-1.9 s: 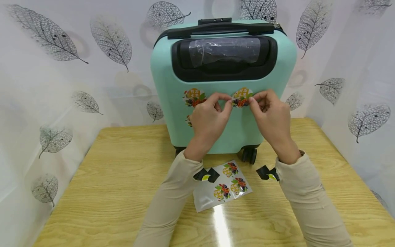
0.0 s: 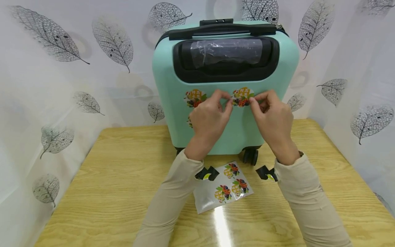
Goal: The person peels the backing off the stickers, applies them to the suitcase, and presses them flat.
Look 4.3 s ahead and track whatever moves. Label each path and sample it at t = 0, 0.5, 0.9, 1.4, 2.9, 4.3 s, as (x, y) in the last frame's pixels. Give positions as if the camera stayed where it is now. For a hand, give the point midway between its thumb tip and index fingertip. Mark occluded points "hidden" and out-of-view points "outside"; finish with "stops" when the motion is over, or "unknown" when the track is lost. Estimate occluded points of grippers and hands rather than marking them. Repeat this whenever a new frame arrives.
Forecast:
left hand: (230, 98) (230, 99) (231, 99) (233, 95) (236, 109) (211, 151)
right hand: (255, 99) (255, 101) (251, 100) (249, 97) (245, 106) (246, 149)

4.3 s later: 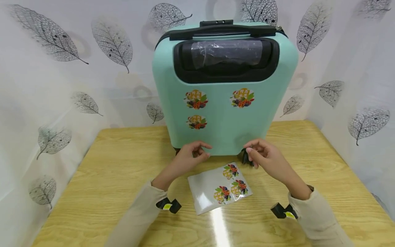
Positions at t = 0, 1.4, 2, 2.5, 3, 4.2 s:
colorful fruit sticker: (230, 172) (230, 172) (231, 171) (227, 171) (224, 172) (221, 172)
left hand: (211, 152) (201, 193) (206, 196) (208, 196) (213, 194) (214, 195)
right hand: (246, 150) (226, 193) (225, 194) (221, 195) (219, 195) (216, 196)

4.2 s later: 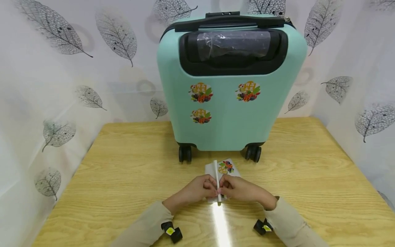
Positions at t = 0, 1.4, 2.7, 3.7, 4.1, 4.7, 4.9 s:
colorful fruit sticker: (222, 190) (223, 188) (226, 187) (230, 187) (234, 187) (236, 183) (236, 181)
colorful fruit sticker: (225, 167) (227, 167) (235, 167) (235, 169) (236, 169) (239, 171) (239, 171)
left hand: (217, 191) (217, 191) (214, 187) (212, 186) (211, 185) (207, 188) (213, 186)
right hand: (219, 191) (224, 192) (230, 188) (236, 187) (241, 187) (246, 186) (246, 185)

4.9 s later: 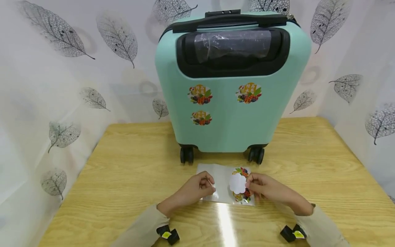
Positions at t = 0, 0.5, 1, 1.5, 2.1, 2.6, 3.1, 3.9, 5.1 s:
colorful fruit sticker: (238, 183) (235, 181) (234, 178) (234, 175) (233, 174) (236, 171) (238, 153) (244, 130) (244, 119)
left hand: (214, 188) (231, 191) (231, 188) (226, 177) (223, 173) (226, 171) (227, 156) (232, 136) (233, 125)
right hand: (248, 188) (246, 186) (243, 184) (244, 180) (244, 178) (245, 173) (247, 158) (252, 134) (252, 123)

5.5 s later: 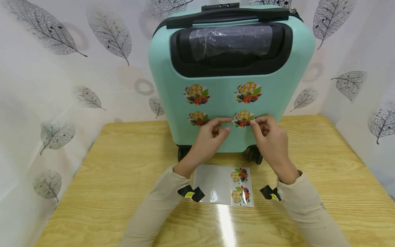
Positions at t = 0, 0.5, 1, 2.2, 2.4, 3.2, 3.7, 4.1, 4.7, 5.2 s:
left hand: (232, 124) (231, 123) (231, 124) (238, 122) (240, 121) (234, 128) (230, 136) (222, 149) (218, 169) (219, 173)
right hand: (253, 123) (252, 122) (252, 122) (248, 123) (246, 122) (246, 128) (247, 134) (248, 146) (245, 168) (241, 175)

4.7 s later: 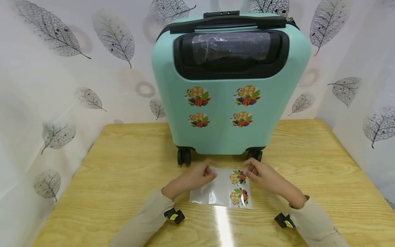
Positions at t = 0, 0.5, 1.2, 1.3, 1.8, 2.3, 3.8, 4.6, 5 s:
left hand: (217, 171) (219, 175) (222, 178) (224, 178) (227, 178) (228, 177) (228, 179) (226, 179) (225, 179)
right hand: (244, 170) (240, 176) (237, 177) (235, 177) (234, 178) (232, 178) (231, 178) (236, 181) (240, 182)

